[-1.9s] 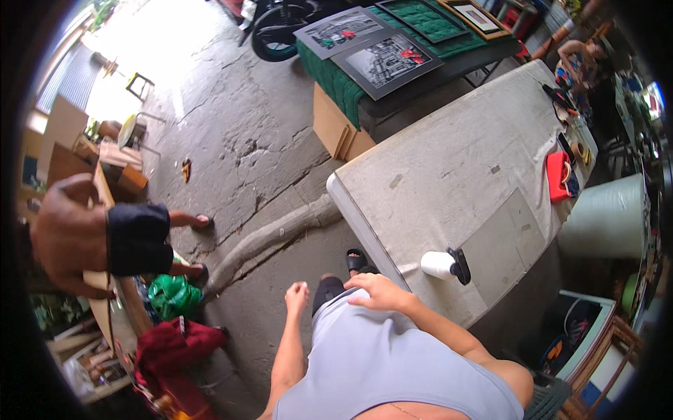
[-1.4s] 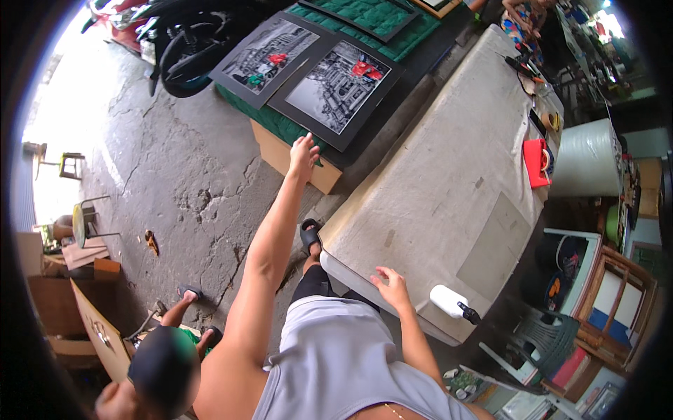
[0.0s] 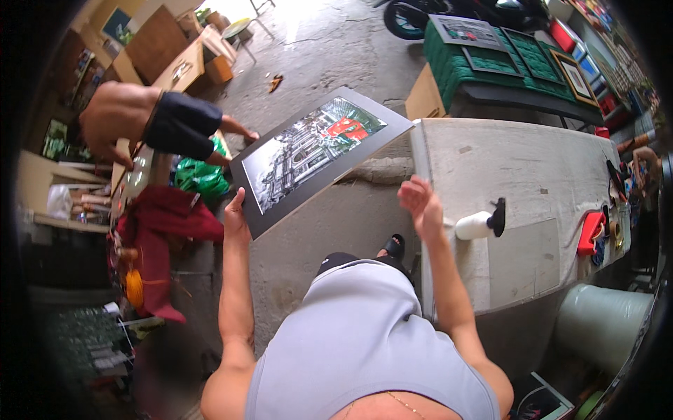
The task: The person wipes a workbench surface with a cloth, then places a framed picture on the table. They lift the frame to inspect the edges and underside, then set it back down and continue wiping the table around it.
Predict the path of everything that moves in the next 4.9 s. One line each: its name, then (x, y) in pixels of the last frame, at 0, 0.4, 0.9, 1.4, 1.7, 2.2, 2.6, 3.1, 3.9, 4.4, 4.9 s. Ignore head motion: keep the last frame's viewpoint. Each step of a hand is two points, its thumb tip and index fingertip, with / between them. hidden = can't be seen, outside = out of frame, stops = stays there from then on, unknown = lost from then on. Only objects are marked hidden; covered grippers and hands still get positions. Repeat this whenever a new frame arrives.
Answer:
black-matted red scooter picture with plywood backing: (313, 154) (281, 286) (400, 370) (601, 342) (582, 295) (515, 260) (515, 260) (516, 259) (512, 260) (521, 259) (557, 228)
left hand: (238, 188)/(252, 181) (222, 300)/(232, 292) (350, 357)/(346, 351) (581, 324)/(582, 307) (539, 291)/(540, 268) (468, 273)/(462, 262) (470, 277)/(459, 266) (469, 278)/(457, 270) (474, 302)/(463, 301) (477, 299)/(470, 300) (503, 248)/(498, 235)
right hand: (425, 181)/(410, 179) (359, 232)/(346, 234) (448, 370)/(446, 370) (595, 378)/(601, 373) (606, 310)/(608, 306) (550, 253)/(549, 242) (550, 252)/(549, 242) (550, 251)/(548, 244) (547, 281)/(547, 280) (556, 278)/(554, 278) (589, 224)/(583, 217)

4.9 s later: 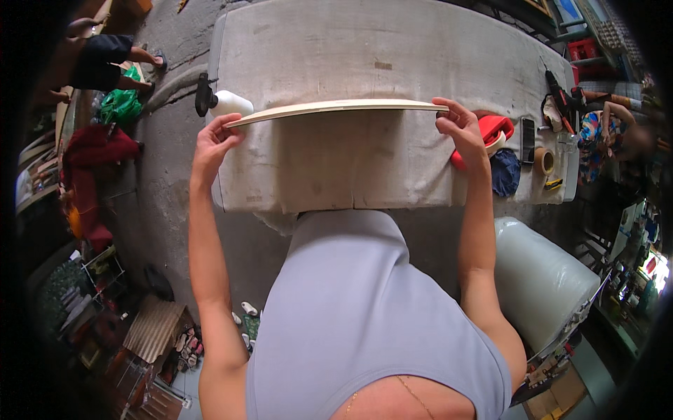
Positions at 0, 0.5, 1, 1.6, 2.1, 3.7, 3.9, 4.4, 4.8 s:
black-matted red scooter picture with plywood backing: (336, 107) (340, 93) (351, 158) (351, 158) (351, 158) (352, 161) (352, 160) (347, 163) (356, 109)
left hand: (240, 132)/(240, 117) (250, 78)/(249, 84) (274, 146)/(260, 144) (285, 218)/(265, 195) (263, 211)/(248, 191) (283, 197)/(282, 194) (284, 197)/(283, 194) (263, 169)/(254, 154) (286, 107)/(280, 91)
right hand: (439, 116)/(431, 105) (428, 86)/(424, 82) (426, 152)/(434, 148) (408, 209)/(419, 191) (401, 209)/(419, 194) (418, 195)/(423, 189) (419, 193)/(426, 188) (451, 176)/(459, 166) (426, 110)/(428, 97)

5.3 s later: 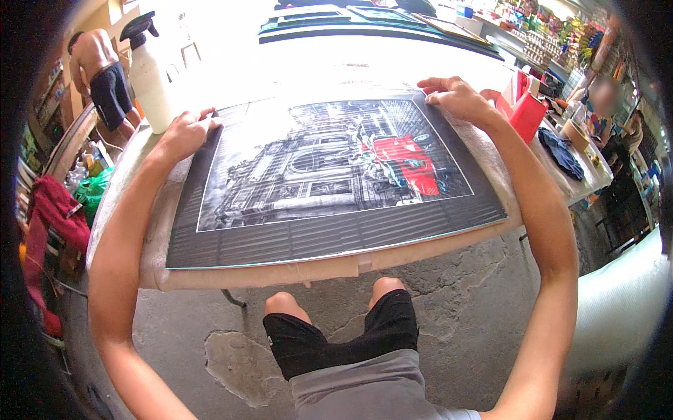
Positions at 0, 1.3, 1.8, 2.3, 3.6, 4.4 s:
left hand: (215, 122)/(210, 110) (215, 125)/(211, 110) (208, 119)/(203, 108) (201, 129)/(202, 105) (208, 126)/(218, 114) (212, 121)/(221, 107)
right hand: (431, 99)/(420, 84) (432, 97)/(423, 82) (432, 97)/(427, 84) (432, 95)/(428, 83) (429, 94)/(424, 85) (438, 101)/(456, 108)

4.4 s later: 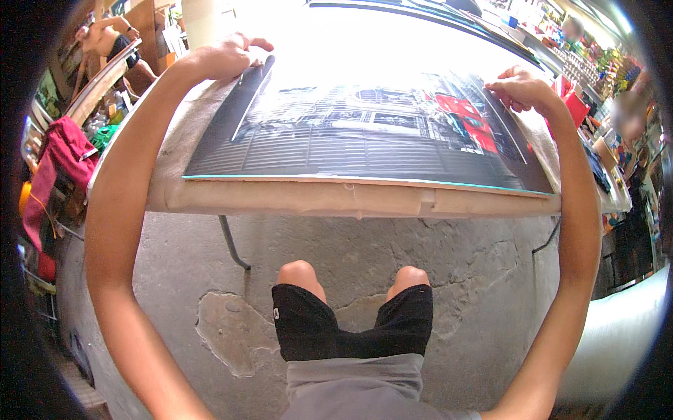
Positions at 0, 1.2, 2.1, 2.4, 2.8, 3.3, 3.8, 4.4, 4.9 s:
black-matted red scooter picture with plywood backing: (373, 115) (404, 142) (400, 181) (407, 175) (270, 213) hidden hidden hidden hidden
left hand: (258, 61)/(268, 51) (266, 91)/(277, 77) (286, 192)/(271, 193) (289, 190)/(283, 192) (97, 288)/(101, 286) unknown
right hand: (486, 86)/(502, 96) (496, 117)/(504, 128) (497, 194)/(500, 198) (510, 186)/(514, 187) (478, 162)/(488, 161) unknown

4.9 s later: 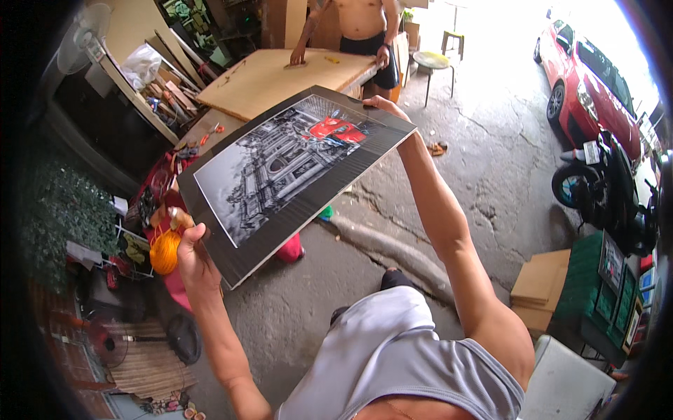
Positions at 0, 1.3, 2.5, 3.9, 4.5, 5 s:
black-matted red scooter picture with plywood backing: (284, 168) (294, 20) (308, 11) (297, 27) (284, 59) (329, 96)
left hand: (194, 226)/(198, 205) (244, 28)/(257, 24) (265, 32)/(269, 30) (250, 37)/(257, 34) (228, 59)/(240, 55) (255, 103)/(266, 88)
right hand: (368, 99)/(355, 103) (337, 1)/(335, 5) outside (329, 14)/(325, 18) (344, 57)/(341, 59) (400, 100)/(398, 100)

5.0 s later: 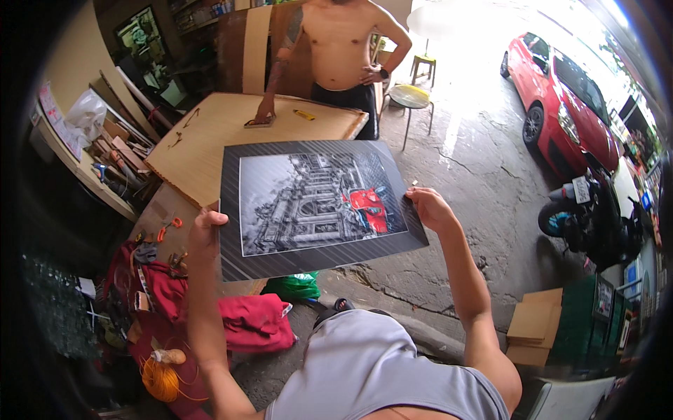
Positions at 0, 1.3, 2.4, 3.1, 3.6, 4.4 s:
black-matted red scooter picture with plywood backing: (321, 203) outside outside outside outside outside
left hand: (220, 223)/(229, 191) outside outside outside outside outside
right hand: (409, 193)/(406, 193) outside unknown

